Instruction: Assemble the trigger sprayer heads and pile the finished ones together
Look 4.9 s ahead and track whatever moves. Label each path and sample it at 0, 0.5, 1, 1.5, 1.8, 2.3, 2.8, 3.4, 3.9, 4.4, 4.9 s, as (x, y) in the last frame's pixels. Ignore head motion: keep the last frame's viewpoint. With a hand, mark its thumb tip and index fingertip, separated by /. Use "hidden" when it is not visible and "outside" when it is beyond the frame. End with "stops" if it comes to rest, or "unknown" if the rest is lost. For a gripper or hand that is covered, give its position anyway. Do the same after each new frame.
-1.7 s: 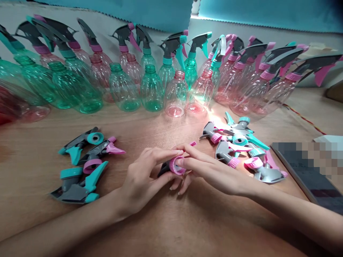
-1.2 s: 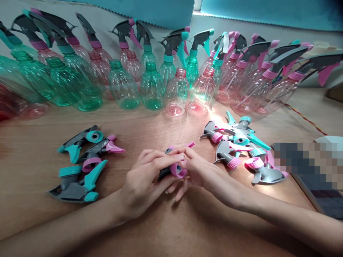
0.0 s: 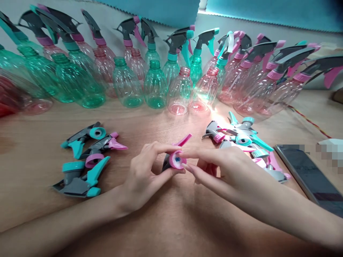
white ring gasket: (177, 160) (176, 160) (178, 161) (177, 161) (179, 163) (180, 164) (189, 167) (201, 171) (190, 157) (181, 161) (183, 163)
left hand: (177, 165)/(178, 152) (175, 166)/(178, 154) (172, 164)/(176, 153) (171, 165)/(176, 153) (173, 169)/(177, 152) (177, 171)/(179, 153) (180, 175)/(183, 157) (183, 173)/(182, 155) (181, 168)/(187, 154) (183, 170)/(186, 151) (184, 172)/(186, 153)
right hand: (192, 170)/(182, 167) (182, 171)/(173, 160) (182, 171)/(179, 158) (182, 171)/(178, 160) (183, 175)/(180, 165) (190, 166)/(180, 169) (188, 167)/(184, 173) (211, 167)/(203, 172) (198, 158)/(196, 161) (191, 170)/(186, 166) (199, 163)/(194, 162)

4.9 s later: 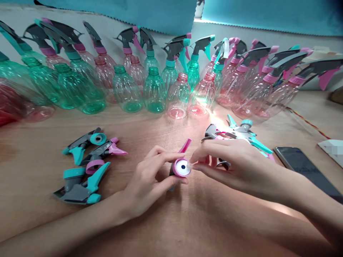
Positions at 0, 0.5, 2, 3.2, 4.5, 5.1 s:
grey sprayer head with pink trigger: (178, 165) (179, 166) (177, 166) (188, 148) hidden (228, 142)
white ring gasket: (183, 168) (183, 169) (183, 171) (197, 155) hidden hidden
left hand: (184, 177)/(186, 158) (183, 177)/(187, 161) (180, 176)/(186, 165) (195, 161)/(203, 148) (135, 131)/(140, 121) (84, 166)/(103, 162)
right hand: (198, 167)/(193, 166) (199, 172)/(193, 172) (192, 173)/(186, 175) unknown

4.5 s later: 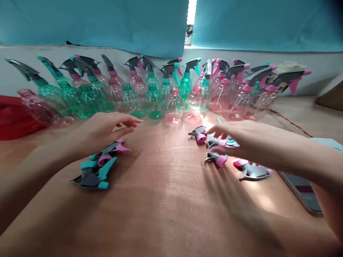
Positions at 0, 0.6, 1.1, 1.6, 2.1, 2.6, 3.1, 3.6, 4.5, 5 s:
grey sprayer head with teal trigger: (93, 178) (93, 178) (93, 178) (102, 193) (113, 212) (118, 188) (157, 166) (163, 172) (165, 172) (166, 174)
grey sprayer head with pink trigger: (109, 151) (109, 151) (109, 151) (109, 151) (112, 154) (132, 147) (148, 141) stops
grey sprayer head with teal trigger: (97, 144) (97, 144) (97, 144) (97, 144) (97, 144) (117, 145) (124, 141) stops
white ring gasket: hidden hidden hidden hidden (127, 194) (130, 174) (166, 157) (174, 164) hidden hidden
left hand: (137, 130)/(141, 124) (98, 159)/(112, 157) (98, 155)/(109, 151) unknown
right hand: (213, 151)/(209, 141) (167, 172)/(163, 161) (168, 172)/(165, 158) (167, 171)/(165, 159) (101, 159)/(100, 148) (115, 150)/(116, 147) (173, 158)/(175, 159) (176, 167)/(178, 160) (175, 167)/(177, 163) (177, 169)/(175, 164)

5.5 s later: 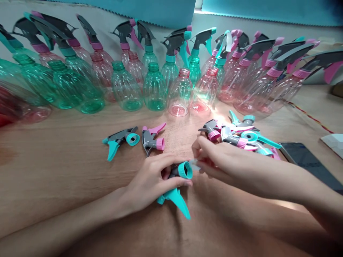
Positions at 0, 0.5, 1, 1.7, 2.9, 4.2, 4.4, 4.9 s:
grey sprayer head with teal trigger: (176, 180) (174, 178) (175, 178) (173, 172) (174, 177) stops
white ring gasket: (195, 166) (190, 164) (194, 173) (204, 182) (185, 165) stops
left hand: (191, 184)/(191, 166) (189, 182)/(191, 163) (189, 180)/(190, 165) (184, 172)/(182, 157) (186, 176)/(188, 159) (187, 179)/(188, 161) stops
right hand: (203, 165)/(208, 166) (194, 163)/(195, 162) (197, 164)/(199, 160) (198, 184)/(201, 179) (193, 163)/(194, 160) (196, 173)/(189, 170) (194, 169)/(185, 167) (196, 168)/(192, 169)

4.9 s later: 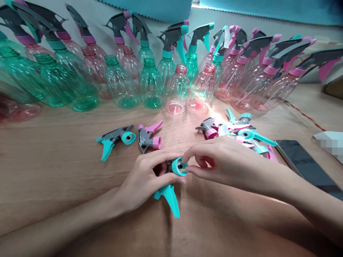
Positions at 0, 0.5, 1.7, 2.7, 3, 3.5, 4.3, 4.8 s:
grey sprayer head with teal trigger: (171, 177) (171, 175) hidden (216, 135) stops
grey sprayer head with pink trigger: (148, 138) (148, 138) (148, 138) (164, 146) (172, 157) (173, 161) (175, 163) (174, 160)
right hand: (193, 167)/(189, 168) (191, 168)/(188, 172) (243, 151)/(240, 151) (185, 159)/(187, 160) (188, 160)/(188, 159) (179, 167)/(190, 158) (185, 177)/(196, 171) (184, 174)/(194, 171)

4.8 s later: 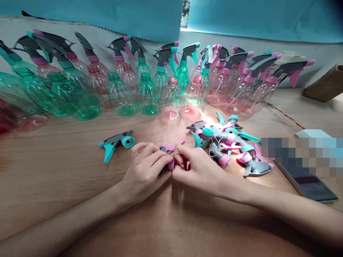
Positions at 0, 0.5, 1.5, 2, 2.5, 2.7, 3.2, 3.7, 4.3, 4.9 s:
grey sprayer head with pink trigger: (168, 158) (165, 156) (166, 158) (162, 159) (162, 159) (162, 159) (164, 159) (162, 157) (174, 165) (235, 130)
white ring gasket: hidden hidden hidden (173, 161) (172, 161) (172, 161) (172, 163) (175, 164) (179, 165) (234, 129)
left hand: (172, 163)/(174, 163) (171, 162)/(172, 160) (172, 165)/(173, 163) (174, 165)/(175, 155) (175, 167)/(173, 155) (175, 168)/(174, 156) (174, 167)/(174, 156) (174, 167)/(175, 156) (185, 175)/(183, 159) (233, 136)/(236, 122)
right hand: (178, 170)/(186, 166) (172, 169)/(181, 165) (179, 170)/(179, 166) (180, 160)/(183, 161) (179, 162)/(181, 161) (180, 162)/(177, 160) (183, 163)/(176, 161) (178, 161)/(173, 162) (191, 158)/(191, 162) (264, 108)/(255, 107)

